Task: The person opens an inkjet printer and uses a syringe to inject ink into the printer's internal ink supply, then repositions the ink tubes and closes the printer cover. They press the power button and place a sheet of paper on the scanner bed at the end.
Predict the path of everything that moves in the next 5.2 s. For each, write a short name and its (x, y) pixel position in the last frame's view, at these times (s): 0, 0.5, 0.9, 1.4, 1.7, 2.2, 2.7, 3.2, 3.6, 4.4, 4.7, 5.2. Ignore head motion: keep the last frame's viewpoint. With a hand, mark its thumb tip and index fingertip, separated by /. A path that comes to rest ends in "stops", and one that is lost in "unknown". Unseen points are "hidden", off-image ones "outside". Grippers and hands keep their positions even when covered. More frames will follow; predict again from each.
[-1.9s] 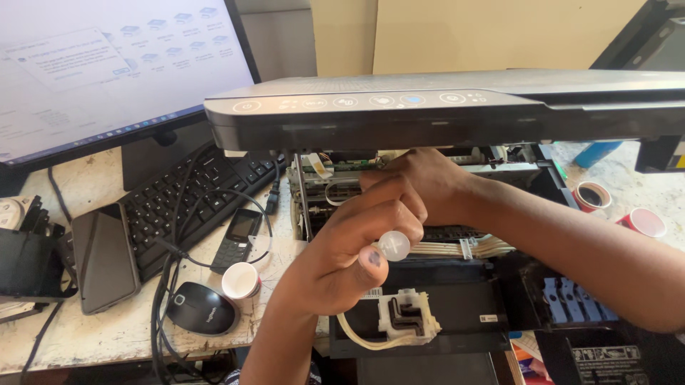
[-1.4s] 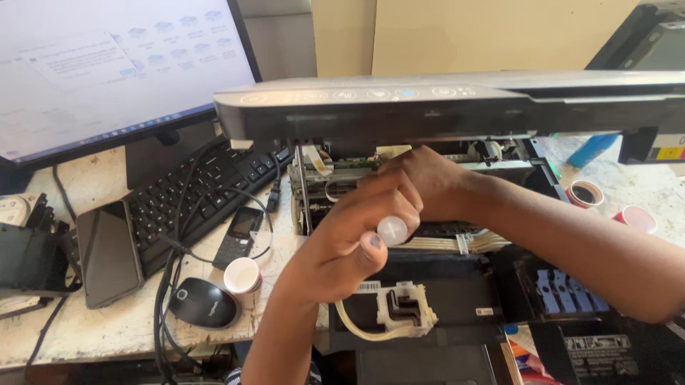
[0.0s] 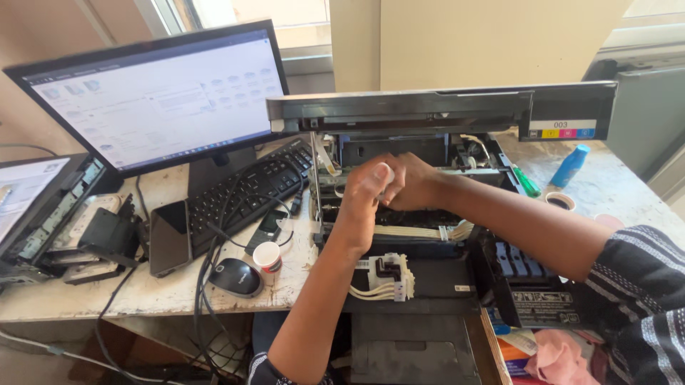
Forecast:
clear plastic syringe: (383, 175) (384, 180) (377, 179) (367, 184) (362, 186) (364, 186) (361, 184) (421, 207) (621, 247) (541, 383) stops
left hand: (385, 170)/(398, 189) (381, 179)/(386, 153) (380, 182)/(361, 164) (381, 187)/(370, 170) (376, 188)/(367, 174) (377, 188)/(367, 179) (374, 187)/(363, 176) (417, 218)/(397, 211) (465, 297)/(455, 264) (367, 317)/(352, 288) (373, 303)/(368, 280) (395, 261)/(376, 241)
right hand: (383, 200)/(377, 183) (382, 198)/(378, 186) (384, 198)/(388, 190) (382, 199)/(384, 187) (382, 199)/(380, 185) (384, 196)/(381, 183) (385, 195)/(381, 177) (446, 210)/(425, 189) (664, 272)/(649, 247) (547, 345)/(546, 306) (463, 311)/(449, 256) (431, 303)/(381, 241)

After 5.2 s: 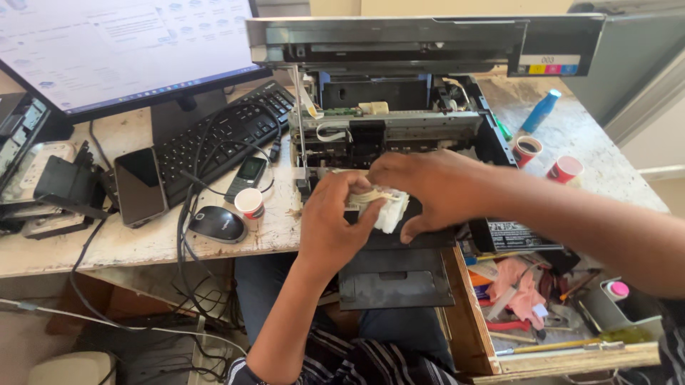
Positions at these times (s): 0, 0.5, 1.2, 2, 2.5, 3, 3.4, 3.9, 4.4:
white ink damper assembly with tubes: (385, 207) (389, 131) (372, 125) (371, 135) (371, 137) (372, 137) (371, 136) (369, 137) (368, 140)
left hand: (381, 201)/(363, 182) (331, 160)/(316, 150) (299, 169)/(292, 164) (301, 168)/(299, 163) (303, 168)/(301, 164) (303, 167)/(302, 164) (301, 178)/(295, 170) (398, 177)/(372, 129) (401, 175)/(372, 133)
right hand: (414, 239)/(367, 183) (407, 142)/(368, 124) (398, 120)/(359, 127) (394, 131)/(355, 132) (397, 135)/(352, 131) (395, 124)/(355, 127) (404, 122)/(379, 106) (428, 116)/(421, 111) (430, 110)/(423, 106)

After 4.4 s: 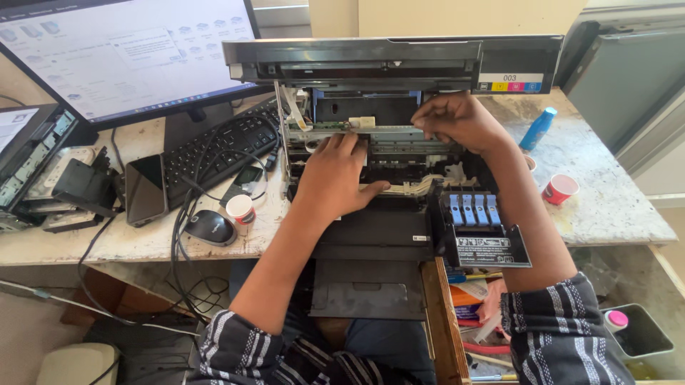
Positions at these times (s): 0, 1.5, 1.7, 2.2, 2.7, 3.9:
left hand: (386, 188)/(360, 146) (344, 191)/(338, 177) (335, 191)/(347, 164) (336, 184)/(347, 165) (343, 179)/(352, 161) (338, 185)/(344, 162)
right hand: (420, 125)/(414, 121) (376, 152)/(361, 146) (383, 163)/(365, 154) (380, 166)/(360, 163) (377, 172)/(362, 162) (380, 177)/(369, 165)

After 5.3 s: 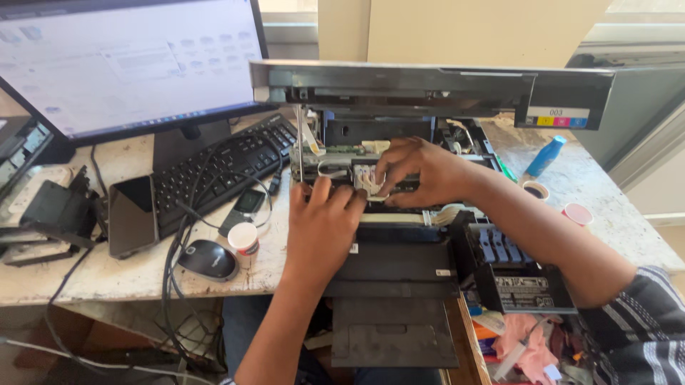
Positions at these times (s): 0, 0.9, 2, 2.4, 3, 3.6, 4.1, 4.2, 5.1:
left hand: (352, 210)/(358, 194) (349, 218)/(357, 198) (354, 222)/(362, 201) (357, 222)/(364, 206) (379, 222)/(380, 202) (367, 240)/(376, 207) (362, 239)/(374, 202) (365, 240)/(374, 205) (360, 231)/(361, 207)
right hand: (393, 203)/(385, 196) (394, 206)/(391, 198) (393, 217)/(392, 206) (393, 223)/(392, 204) (396, 216)/(388, 201) (396, 201)/(382, 194) stops

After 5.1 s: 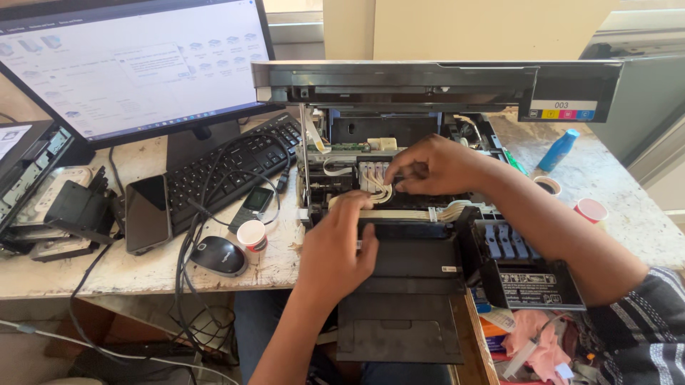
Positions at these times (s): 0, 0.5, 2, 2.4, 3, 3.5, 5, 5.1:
strip of clear tape: hidden hidden (281, 209) (288, 202) (282, 195) hidden (374, 185) (381, 185)
left hand: (365, 228)/(365, 203) (360, 244)/(362, 220) (293, 218)/(280, 206) (335, 210)/(321, 188) (285, 208)/(279, 185) (305, 156)/(303, 138) (369, 197)/(365, 185) (366, 200)/(370, 181)
right hand: (402, 192)/(391, 184) (411, 191)/(396, 192) (404, 211)/(380, 194) (404, 211)/(383, 196) (401, 209)/(383, 195) (403, 210)/(388, 193) (389, 192)/(385, 186) (393, 189)/(391, 183)

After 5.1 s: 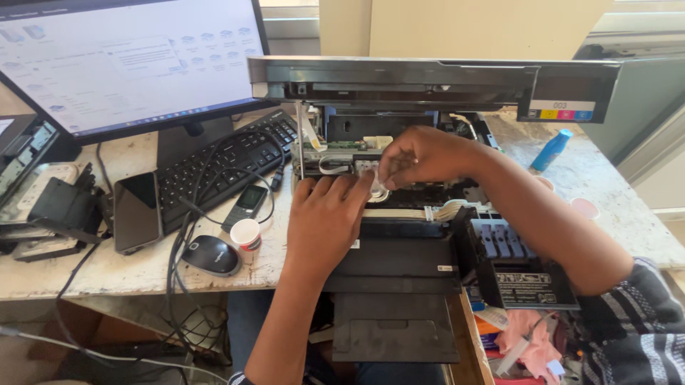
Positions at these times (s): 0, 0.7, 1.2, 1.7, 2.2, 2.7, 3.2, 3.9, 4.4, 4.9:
strip of clear tape: (377, 184) (371, 184) (368, 182) (371, 185) (368, 184) (367, 184) (368, 180) (366, 170) (373, 191) (377, 196)
left hand: (363, 200)/(367, 181) (356, 197)/(357, 183) (351, 205)/(361, 190) (364, 191)/(357, 192) (363, 203)/(360, 197) (359, 198)/(358, 196) (359, 193)/(356, 194) (355, 197)/(354, 191) (358, 201)/(360, 191) (364, 201)/(364, 197)
right hand: (389, 188)/(387, 182) (389, 197)/(382, 184) (379, 186)/(380, 177) (378, 188)/(370, 187) (385, 189)/(375, 184) (383, 189)/(376, 185) (382, 189)/(382, 183) (377, 182)/(373, 166) (390, 207)/(384, 191) (391, 206)/(383, 193)

